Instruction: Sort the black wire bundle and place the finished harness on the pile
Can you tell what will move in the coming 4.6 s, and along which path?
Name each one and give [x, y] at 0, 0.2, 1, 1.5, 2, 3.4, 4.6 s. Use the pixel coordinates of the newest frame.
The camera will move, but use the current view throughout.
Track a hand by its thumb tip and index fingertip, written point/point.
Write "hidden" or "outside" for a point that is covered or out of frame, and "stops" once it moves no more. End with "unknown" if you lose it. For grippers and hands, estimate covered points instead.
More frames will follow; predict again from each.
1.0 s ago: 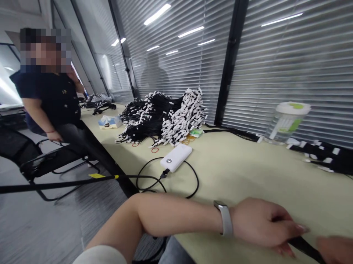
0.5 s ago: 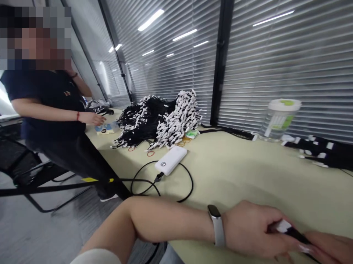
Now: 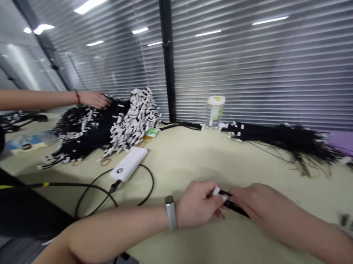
black wire bundle with white connectors: [236, 207] [237, 203] [258, 186] [254, 193] [247, 177] [227, 179] [235, 184]
left hand: [227, 197]/[223, 204] [230, 194]/[222, 201] [214, 178]/[209, 185] [221, 187]/[214, 184] [197, 162]/[197, 161] [185, 145]/[184, 145] [219, 164]/[218, 167]

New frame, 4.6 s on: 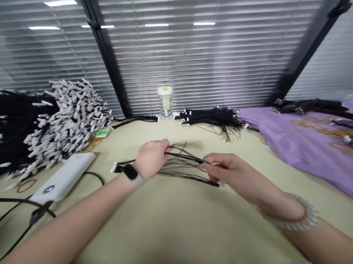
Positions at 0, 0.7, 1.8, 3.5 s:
black wire bundle with white connectors: [176, 161] [188, 157] [187, 155] [194, 162]
left hand: [166, 149]/[167, 151] [148, 178]/[140, 175] [129, 155]/[130, 152] [173, 159]/[172, 162]
right hand: [202, 164]/[203, 176] [230, 139]/[226, 134] [244, 154]/[229, 137] [241, 155]/[242, 148]

